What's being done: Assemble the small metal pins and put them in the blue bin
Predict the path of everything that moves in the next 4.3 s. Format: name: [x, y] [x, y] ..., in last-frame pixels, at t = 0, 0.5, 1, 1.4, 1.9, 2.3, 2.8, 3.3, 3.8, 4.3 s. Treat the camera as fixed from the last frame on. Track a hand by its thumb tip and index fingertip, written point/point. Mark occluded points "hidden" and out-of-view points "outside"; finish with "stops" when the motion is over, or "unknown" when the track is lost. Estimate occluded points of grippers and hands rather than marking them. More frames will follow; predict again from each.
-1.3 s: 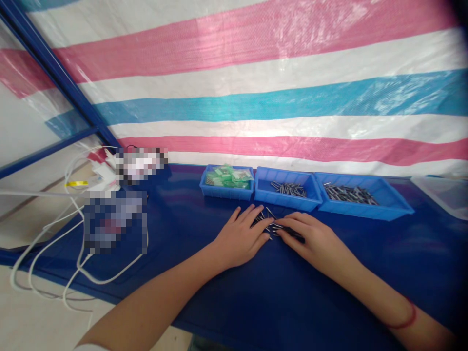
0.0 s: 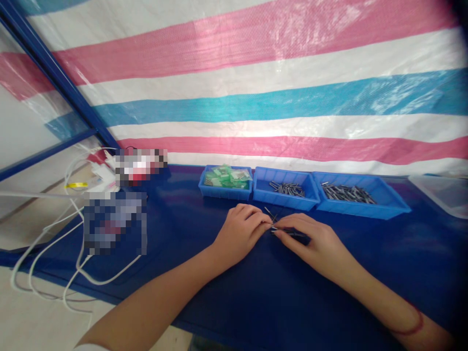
small metal pin: [272, 225] [275, 226] [272, 233] [275, 228] [275, 229] [281, 221] [303, 200] hidden hidden hidden
small metal pin: hidden hidden hidden hidden hidden hidden [291, 234] [291, 234] [287, 246] [305, 242]
left hand: [270, 226]/[271, 225] [275, 231]/[279, 226] [280, 228]/[271, 216] [277, 227]/[274, 225] [275, 224]/[275, 224] [274, 223]/[275, 222] [272, 227]/[274, 215] [266, 231]/[266, 227] [262, 222]/[262, 223] [274, 228]/[275, 228]
right hand: [281, 233]/[274, 230] [279, 231]/[274, 237] [271, 243]/[272, 253] [273, 237]/[271, 247] [275, 237]/[270, 242] [285, 228]/[285, 228] [317, 206]/[313, 208] [326, 197]/[325, 190] [282, 230]/[277, 219] [283, 223]/[281, 225]

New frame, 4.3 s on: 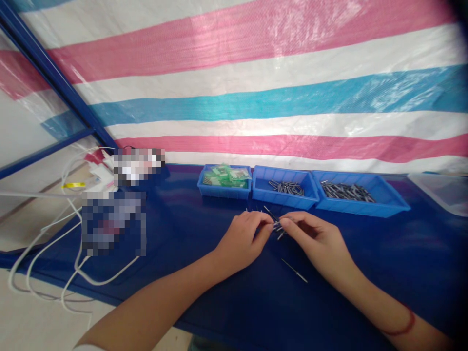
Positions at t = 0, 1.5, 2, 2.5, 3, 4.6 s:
small metal pin: [276, 223] [367, 176] hidden hidden hidden hidden
left hand: [273, 227]/[274, 227] [289, 260]/[294, 252] [282, 245]/[279, 245] [276, 226]/[274, 220] [279, 228]/[276, 228] [273, 242]/[276, 228]
right hand: [282, 223]/[280, 224] [369, 188]/[372, 189] [312, 210]/[310, 195] [279, 232]/[270, 231] [277, 234]/[269, 231] [368, 187]/[381, 190]

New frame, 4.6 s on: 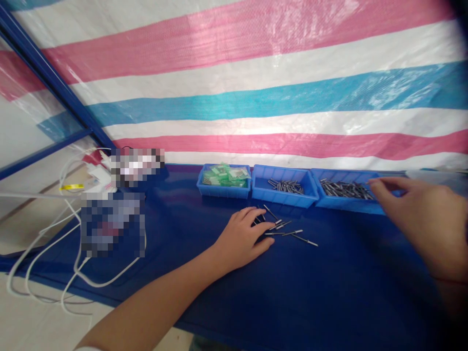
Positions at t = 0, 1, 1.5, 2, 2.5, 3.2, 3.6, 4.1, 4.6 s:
left hand: [273, 241]/[276, 226] [270, 233]/[267, 229] [271, 231]/[270, 228] [279, 233]/[278, 231] [277, 231]/[272, 228] [283, 254]/[286, 228] [276, 246]/[281, 240] [271, 234]/[276, 231] [272, 228]/[269, 227]
right hand: [368, 185]/[380, 187] [280, 233]/[275, 232] [282, 229]/[277, 229] [282, 224]/[280, 226] [283, 227]/[276, 225] unknown

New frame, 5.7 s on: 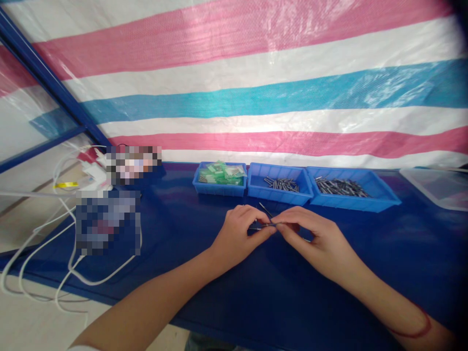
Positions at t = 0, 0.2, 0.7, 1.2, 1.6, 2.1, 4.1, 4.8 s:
left hand: [275, 230]/[269, 227] [274, 228]/[267, 222] [271, 234]/[273, 217] [279, 247]/[283, 244] [276, 245]/[275, 242] [276, 224]/[276, 225] [259, 233]/[260, 223] [257, 228]/[255, 226]
right hand: [281, 227]/[272, 225] [281, 226]/[273, 227] [341, 181]/[338, 181] [305, 200]/[302, 195] [289, 214]/[285, 213] [280, 231]/[274, 222] unknown

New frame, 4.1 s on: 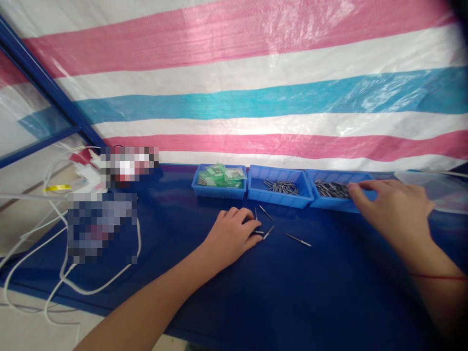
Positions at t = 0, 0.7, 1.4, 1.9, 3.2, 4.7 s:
left hand: [260, 238]/[261, 227] [258, 232]/[256, 230] [268, 226]/[273, 217] [270, 224]/[271, 225] [244, 230]/[244, 212] [278, 236]/[277, 240]

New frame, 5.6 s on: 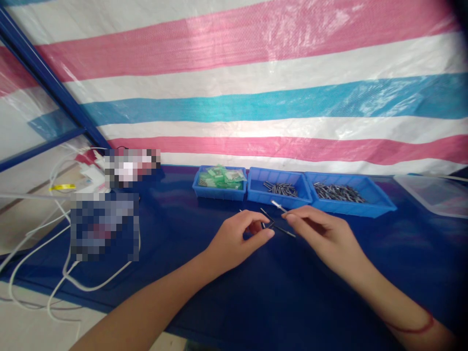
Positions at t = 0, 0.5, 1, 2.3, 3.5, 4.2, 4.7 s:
small metal pin: hidden hidden [267, 237] [271, 226] hidden hidden hidden
left hand: [272, 235]/[270, 226] [268, 245]/[272, 233] [266, 240]/[264, 238] [274, 233]/[271, 235] [256, 230]/[262, 228] [275, 240]/[273, 229] [276, 238]/[273, 239]
right hand: [291, 218]/[286, 221] [354, 189]/[355, 191] [302, 213]/[300, 213] [282, 232]/[277, 236] [294, 216]/[290, 212] [276, 230]/[271, 231] [275, 232]/[273, 233]

